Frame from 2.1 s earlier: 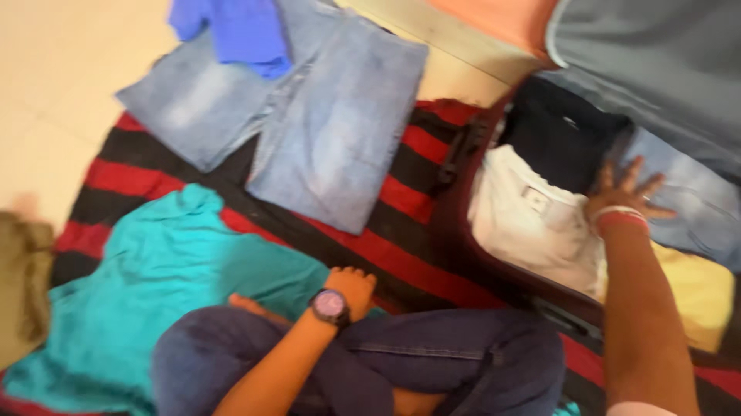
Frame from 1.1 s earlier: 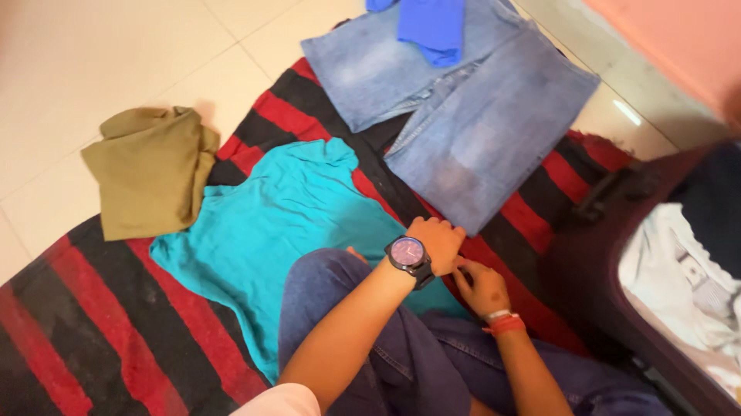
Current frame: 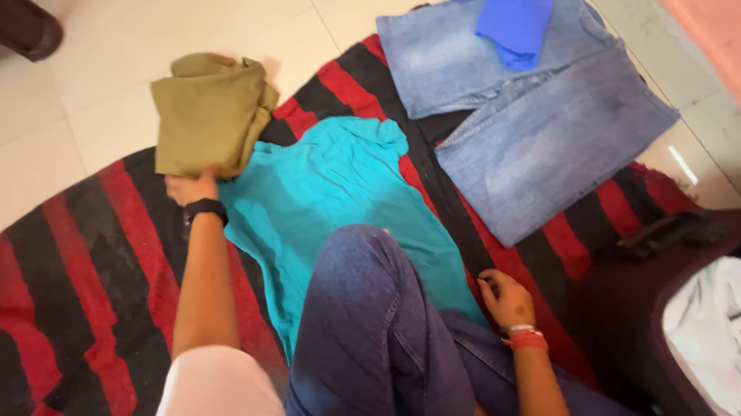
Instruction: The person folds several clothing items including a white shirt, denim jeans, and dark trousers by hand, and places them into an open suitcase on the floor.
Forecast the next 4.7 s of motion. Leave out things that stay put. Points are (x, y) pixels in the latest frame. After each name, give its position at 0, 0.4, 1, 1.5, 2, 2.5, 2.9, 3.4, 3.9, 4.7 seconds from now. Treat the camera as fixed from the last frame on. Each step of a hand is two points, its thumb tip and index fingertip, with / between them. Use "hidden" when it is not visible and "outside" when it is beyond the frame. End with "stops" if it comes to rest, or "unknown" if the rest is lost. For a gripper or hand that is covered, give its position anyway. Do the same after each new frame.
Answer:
olive green trousers: (212, 118) (213, 99) (510, 162) (483, 187) (635, 190) (687, 190) (429, 138) (346, 160) (358, 132) (542, 154)
left hand: (215, 159)/(165, 173) (192, 110)/(175, 113) (535, 219)/(574, 191) (524, 293)/(539, 262) (527, 195)/(543, 147) (503, 171)/(522, 146) (352, 75)/(346, 57) (199, 125)/(199, 105) (186, 155)/(178, 127) (582, 200)/(608, 199)
right hand: (481, 280)/(483, 274) (483, 278)/(486, 272) (549, 286)/(546, 249) (576, 270)/(588, 257) outside outside (502, 236)/(481, 244) (534, 227)/(534, 221) (663, 168)/(694, 164) (450, 225)/(453, 226)

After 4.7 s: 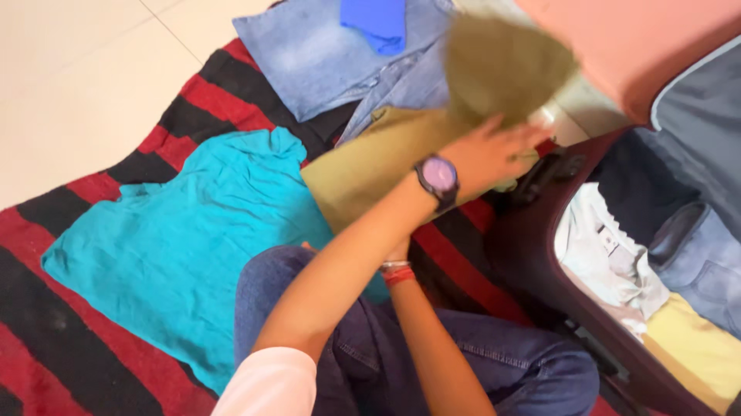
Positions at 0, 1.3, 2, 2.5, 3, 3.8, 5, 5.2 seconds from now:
olive green trousers: (446, 133) (435, 163) (376, 174) (396, 190) (393, 183) (427, 171) (488, 165) (582, 183)
left hand: (491, 172)/(511, 166) (346, 150)/(332, 147) (262, 121)/(245, 97) (363, 151)/(354, 123) (335, 194)/(317, 186) (405, 185)/(392, 170) (457, 183)/(450, 164) (458, 204)/(467, 211)
right hand: (378, 216)/(381, 215) (375, 248)/(404, 231) (295, 258)/(309, 222) (385, 227)/(396, 220) (395, 220)/(396, 205) (424, 214)/(422, 210) (502, 196)/(529, 187) (624, 217)/(651, 206)

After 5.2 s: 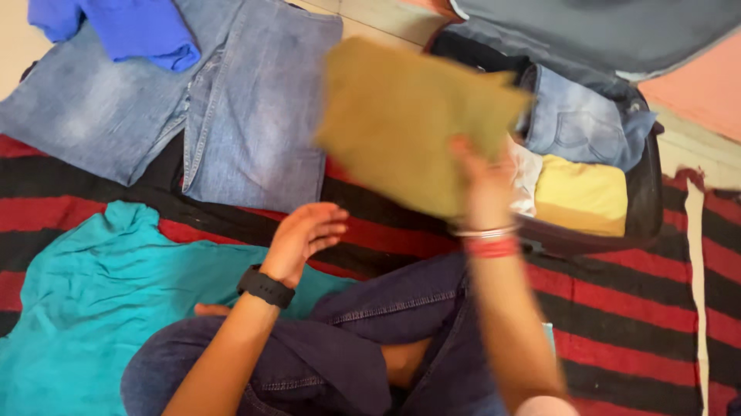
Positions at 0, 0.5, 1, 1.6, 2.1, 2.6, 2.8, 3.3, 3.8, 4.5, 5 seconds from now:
olive green trousers: (417, 125) (543, 54) (484, 79) (492, 86) (491, 89) (501, 93) stops
light blue denim jeans: (197, 104) (197, 104) (197, 104) (197, 104) (197, 104) (197, 104) (197, 104) (197, 104) (211, 94) (242, 122) (236, 99)
left hand: (316, 205)/(333, 204) (323, 212)/(330, 214) (323, 223)/(326, 223) (334, 233)/(328, 228) (325, 258)/(315, 243) (318, 249)/(306, 236) (318, 246)/(305, 233) (316, 236)/(302, 224) (272, 211)/(257, 197) (121, 172)/(98, 184) (54, 84)/(60, 86)
right hand: (458, 144)/(478, 119) (596, 56)/(594, 43) (513, 87)/(523, 73) (420, 100)/(426, 65) (421, 97)/(427, 71) (433, 93)/(438, 76) (425, 98)/(432, 76) (318, 219)/(325, 217) (313, 192)/(316, 196) (335, 237)/(333, 236) (340, 152)/(337, 143)

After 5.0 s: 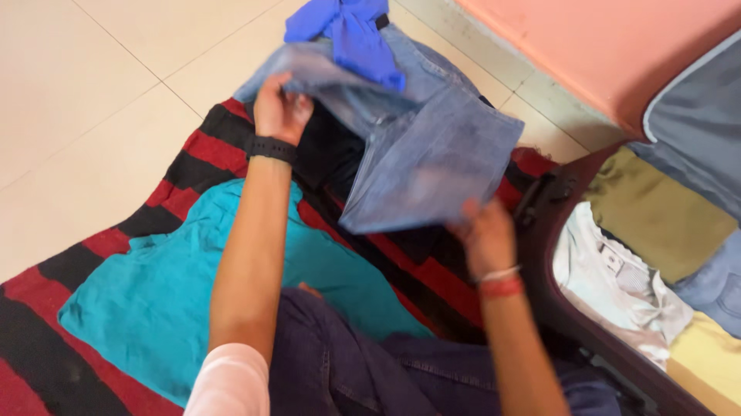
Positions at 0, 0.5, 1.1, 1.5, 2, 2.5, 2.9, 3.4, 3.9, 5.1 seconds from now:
light blue denim jeans: (399, 133) (394, 206) (409, 208) (443, 220) (442, 212) (445, 226) (456, 226) (449, 224) (459, 222) (460, 238)
left hand: (282, 81)/(285, 83) (289, 255)/(287, 264) (275, 188)/(280, 192) (461, 302)/(470, 278) (470, 329)/(480, 302) (481, 357)/(488, 339) (477, 298)/(487, 286) (492, 233)/(468, 200) (487, 238)/(487, 210) (374, 300)/(419, 253)
right hand: (473, 209)/(470, 199) (498, 308)/(496, 296) (455, 298)/(461, 284) (483, 304)/(482, 287) (493, 312)/(471, 293) (494, 335)/(482, 308) (478, 323)/(470, 314) (454, 334)/(456, 339) (443, 336)/(449, 346) (503, 326)/(488, 301)

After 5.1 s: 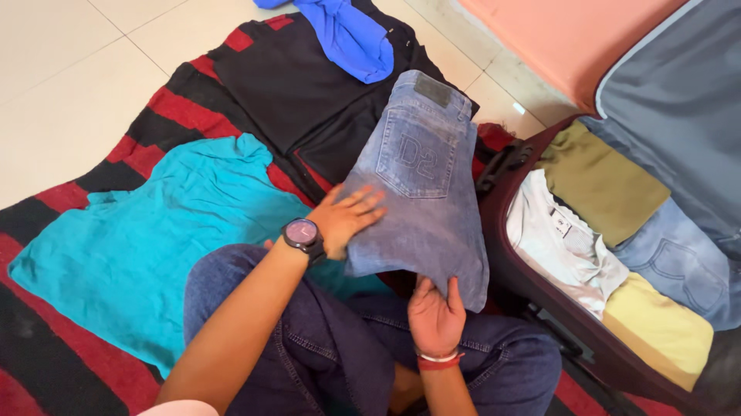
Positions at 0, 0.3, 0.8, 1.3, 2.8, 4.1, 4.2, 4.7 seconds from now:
light blue denim jeans: (419, 191) (414, 184) (381, 188) (370, 193) (395, 171) stops
left hand: (339, 254)/(384, 210) (331, 216)/(372, 207) (319, 206)/(335, 200) (388, 298)/(399, 282) (403, 238)/(423, 203) (332, 175)/(314, 178) (332, 172)/(315, 176) (334, 167)/(318, 168)
right hand: (458, 279)/(446, 257) (436, 282)/(418, 260) (366, 310)/(353, 321) (415, 225)/(429, 227) (408, 248)/(415, 237) (419, 223)/(420, 244) (421, 225)/(431, 230) (390, 258)/(413, 217)

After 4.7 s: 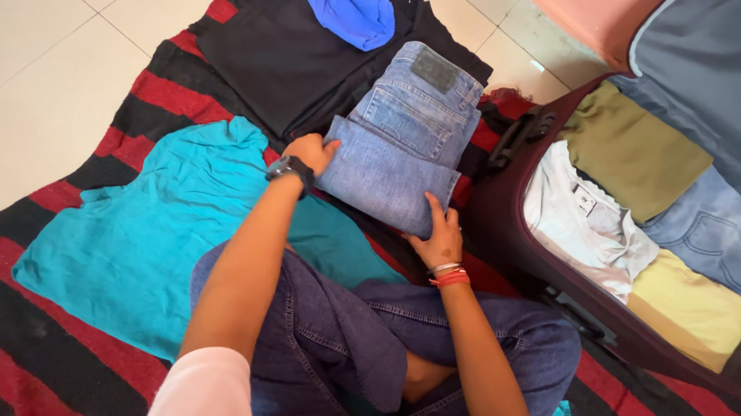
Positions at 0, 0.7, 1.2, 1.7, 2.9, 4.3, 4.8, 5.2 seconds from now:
light blue denim jeans: (402, 141) (409, 137) (398, 142) (374, 160) (415, 145) (405, 191) (430, 156) (595, 230)
left hand: (340, 144)/(323, 145) (338, 148)/(326, 142) (330, 134)/(315, 125) (301, 151)/(297, 146) (372, 132)/(356, 126) (369, 144)/(352, 146) (364, 97)/(365, 132) (509, 168)/(511, 173)
right hand: (406, 237)/(429, 192) (418, 235)/(439, 187) (424, 228)/(447, 195) (404, 240)/(428, 197) (462, 188)/(456, 182) (458, 202)/(462, 219) (510, 192)/(496, 186) (694, 270)/(677, 259)

